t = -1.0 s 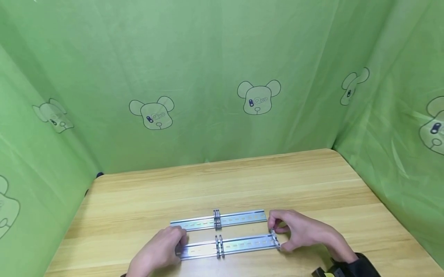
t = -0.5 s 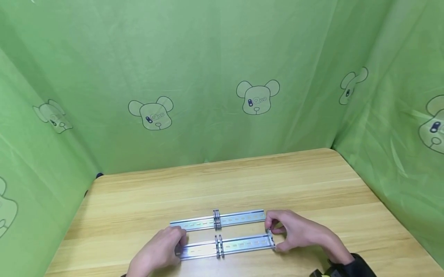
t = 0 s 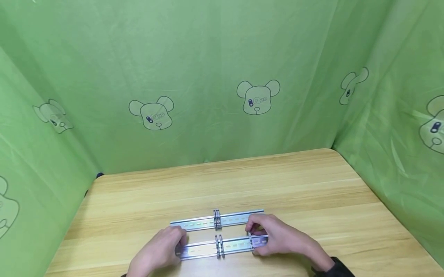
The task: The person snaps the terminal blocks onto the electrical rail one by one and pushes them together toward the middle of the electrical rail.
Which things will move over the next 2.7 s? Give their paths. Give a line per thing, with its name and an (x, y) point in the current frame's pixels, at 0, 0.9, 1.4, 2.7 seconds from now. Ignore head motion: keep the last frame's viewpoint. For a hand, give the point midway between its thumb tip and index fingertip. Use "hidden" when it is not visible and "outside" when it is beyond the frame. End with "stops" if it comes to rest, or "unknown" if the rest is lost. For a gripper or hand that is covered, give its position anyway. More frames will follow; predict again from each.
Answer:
small grey terminal block: (250, 242) (231, 244) (226, 245) (222, 245)
right hand: (261, 241) (241, 243) (235, 244) (226, 246)

